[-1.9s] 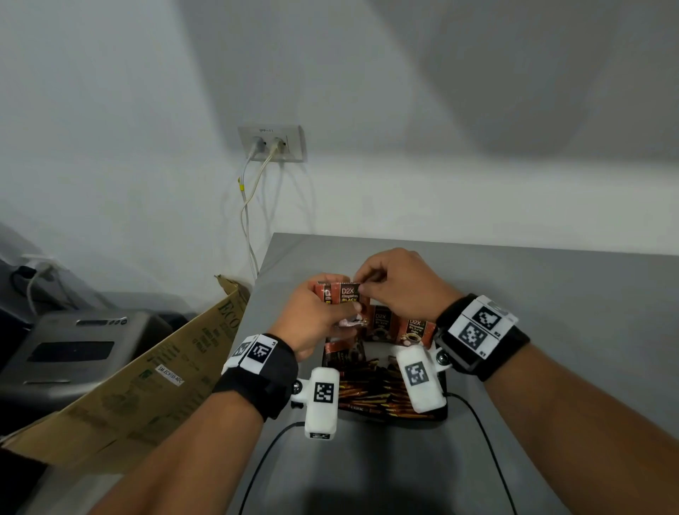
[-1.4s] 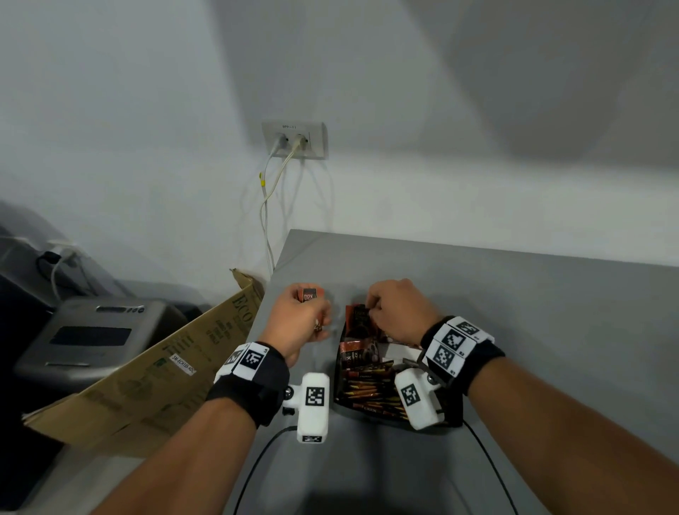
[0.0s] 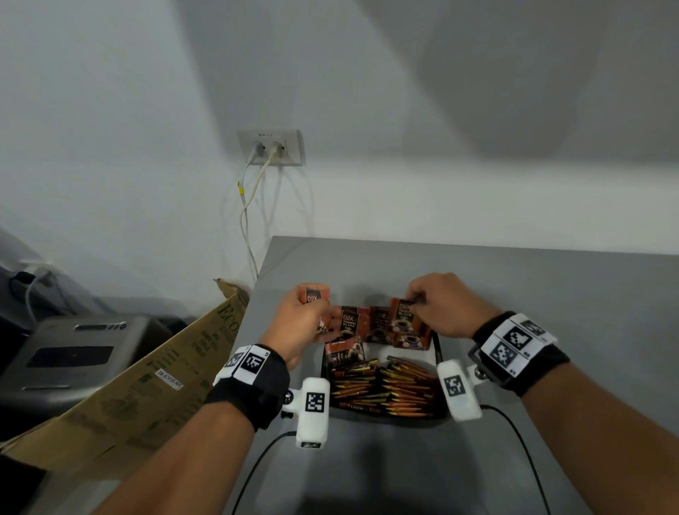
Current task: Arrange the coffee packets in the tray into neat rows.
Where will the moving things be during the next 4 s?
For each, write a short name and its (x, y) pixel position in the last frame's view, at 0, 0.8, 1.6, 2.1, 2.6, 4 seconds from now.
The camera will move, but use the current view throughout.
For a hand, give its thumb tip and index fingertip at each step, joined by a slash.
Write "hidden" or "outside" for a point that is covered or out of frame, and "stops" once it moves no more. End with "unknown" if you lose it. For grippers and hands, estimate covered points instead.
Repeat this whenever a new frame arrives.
stack of red coffee packets: (316, 299) (337, 309) (322, 302) (324, 308) (347, 303) hidden
red coffee packet: (404, 316) (414, 334) (414, 344) (414, 344) (414, 344) hidden
left hand: (329, 309)/(330, 291) (353, 325)/(346, 300) (327, 314)/(333, 302) (333, 318)/(333, 311) (358, 326)/(348, 301) (346, 362)/(354, 346)
right hand: (412, 302)/(405, 307) (422, 323)/(418, 320) (393, 309)/(381, 316) (395, 314)/(381, 317) (360, 297)/(353, 293) (386, 345)/(382, 336)

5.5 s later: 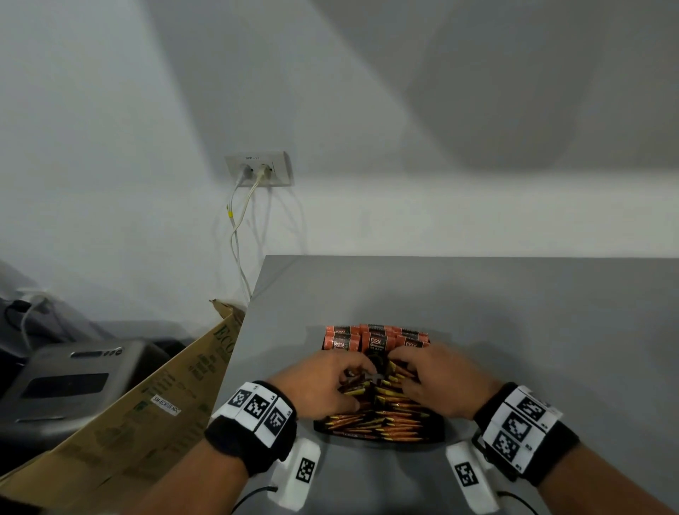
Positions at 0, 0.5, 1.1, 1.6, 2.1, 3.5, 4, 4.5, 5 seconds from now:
stack of red and orange coffee packets: (355, 384) (355, 389) (355, 381) (342, 342) (360, 336) (361, 340) (360, 329) (348, 338) (346, 309)
bunch of red and orange coffee packets: (397, 378) (393, 388) (393, 381) (406, 348) (382, 328) (395, 331) (414, 304) (397, 316) (399, 316)
left hand: (362, 402)/(381, 371) (362, 388)/(369, 381) (350, 390)/(369, 371) (336, 346)/(342, 328) (372, 326)/(400, 309) (380, 325)/(378, 300) (370, 332)/(372, 296) (364, 300)/(367, 301) (379, 318)/(367, 285)
right hand: (398, 380)/(385, 363) (397, 383)/(373, 371) (403, 383)/(371, 358) (409, 364)/(395, 332) (388, 337)/(391, 302) (418, 325)/(392, 314) (411, 316)/(408, 292) (404, 319)/(388, 309) (395, 323)/(386, 308)

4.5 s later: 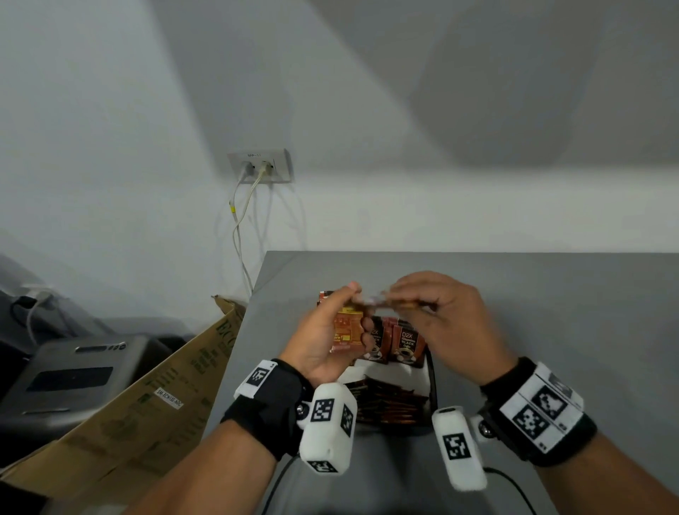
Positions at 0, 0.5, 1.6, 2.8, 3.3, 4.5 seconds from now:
stack of red and orange coffee packets: (346, 324) (344, 298) (346, 293) (333, 291) (346, 303) (351, 302)
bunch of red and orange coffee packets: (393, 303) (394, 303) (406, 308) (413, 306) (408, 295) (411, 288)
left hand: (361, 287)/(364, 290) (376, 306)/(364, 275) (375, 303)/(363, 275) (361, 302)/(348, 270) (367, 310)/(366, 287) (360, 306)/(365, 284)
right hand: (399, 306)/(384, 296) (391, 310)/(382, 296) (404, 310)/(392, 295) (408, 312)/(396, 291) (405, 297)/(390, 282) (410, 287)/(395, 277)

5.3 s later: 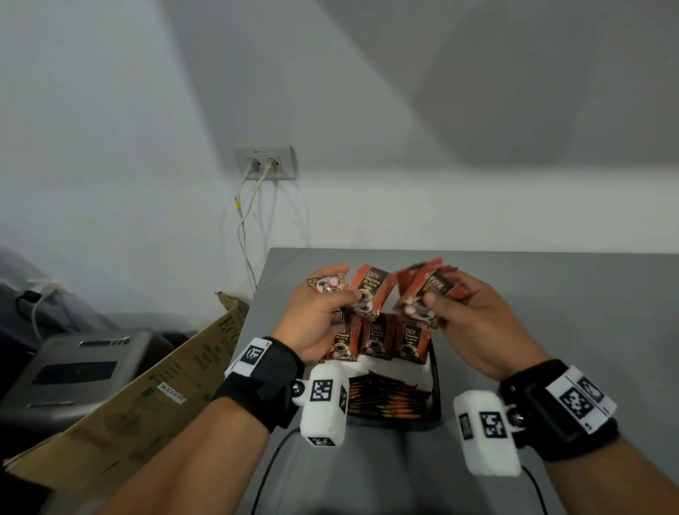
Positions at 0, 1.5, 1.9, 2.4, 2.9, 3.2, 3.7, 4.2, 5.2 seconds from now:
stack of red and orange coffee packets: (333, 291) (378, 306) (375, 319) (361, 294) (329, 308) (333, 310) (345, 317) (318, 305) (331, 322)
red coffee packet: hidden hidden hidden (386, 287) (409, 347) stops
red coffee packet: hidden hidden hidden hidden hidden hidden hidden (385, 322) (375, 338)
left hand: (358, 300)/(351, 271) (396, 309)/(396, 296) (389, 319)/(395, 295) (385, 297)/(373, 266) (345, 302)/(343, 287) (349, 304)/(345, 294) (353, 326)/(354, 299) (337, 296)/(327, 282) (336, 328)/(336, 302)
right hand: (419, 301)/(412, 276) (377, 320)/(382, 274) (370, 350)/(354, 277) (401, 281)/(396, 274) (424, 338)/(415, 338) (423, 337)/(417, 337) (421, 325)/(417, 317) (395, 302)/(385, 304) (390, 316)/(381, 316)

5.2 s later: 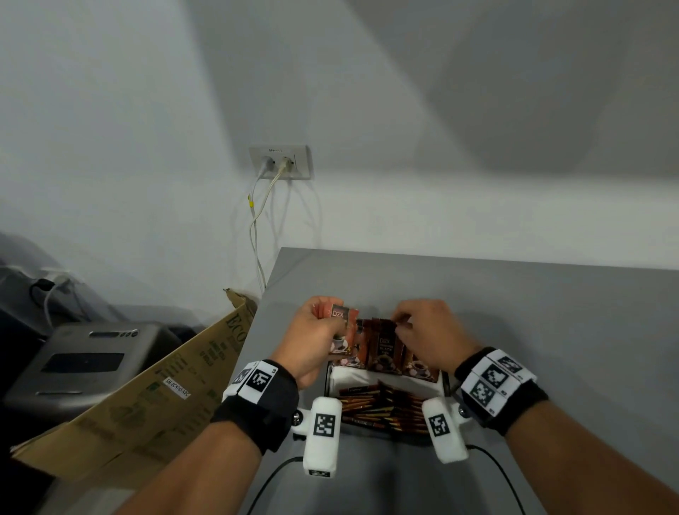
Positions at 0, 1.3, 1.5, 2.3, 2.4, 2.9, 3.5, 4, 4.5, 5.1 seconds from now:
stack of red and orange coffee packets: (342, 328) (354, 331) (368, 320) (314, 310) (315, 311) (317, 314) (329, 305) (317, 324) stops
red coffee packet: hidden hidden hidden hidden hidden hidden (366, 312) (344, 348) stops
left hand: (346, 335)/(347, 308) (363, 336)/(368, 314) (384, 337)/(380, 308) (332, 327)/(328, 311) (331, 326)/(329, 311) (327, 329)/(332, 312) (358, 311)/(347, 297) (315, 324)/(322, 304) (319, 330)/(325, 311) (320, 331)/(329, 313)
right hand: (402, 325)/(392, 324) (428, 351)/(427, 334) (405, 318)/(400, 303) (369, 338)/(354, 340) (368, 336)/(352, 337) (365, 335)/(354, 335) (382, 305)/(375, 304) (365, 340)/(360, 346) (367, 342)/(365, 348) (363, 346)/(362, 349)

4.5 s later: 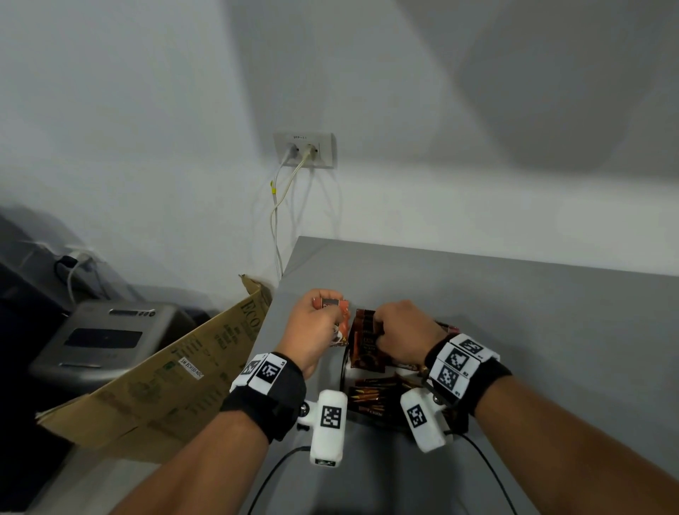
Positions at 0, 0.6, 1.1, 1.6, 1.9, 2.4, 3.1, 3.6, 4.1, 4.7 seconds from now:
stack of red and orange coffee packets: (336, 317) (338, 317) (340, 313) (342, 301) (342, 305) (343, 310) (393, 309) hidden hidden hidden
bunch of orange coffee packets: hidden hidden hidden hidden hidden hidden hidden (427, 394) (427, 394) (419, 381)
left hand: (338, 320)/(346, 301) (340, 321)/(350, 304) (352, 319)/(346, 302) (364, 307)/(360, 292) (364, 313)/(361, 299) (363, 318)/(360, 305) (399, 329)/(396, 304) (379, 329)/(380, 317) (372, 366)/(377, 345) (382, 379)/(392, 359)
right hand: (385, 335)/(383, 341) (381, 338)/(379, 341) (381, 323)/(379, 317) (427, 325)/(418, 327) (427, 341)/(414, 345) (425, 334)/(413, 339) (419, 306)/(401, 299) (462, 353)/(450, 354) (446, 360)/(444, 356) (418, 387)/(417, 378)

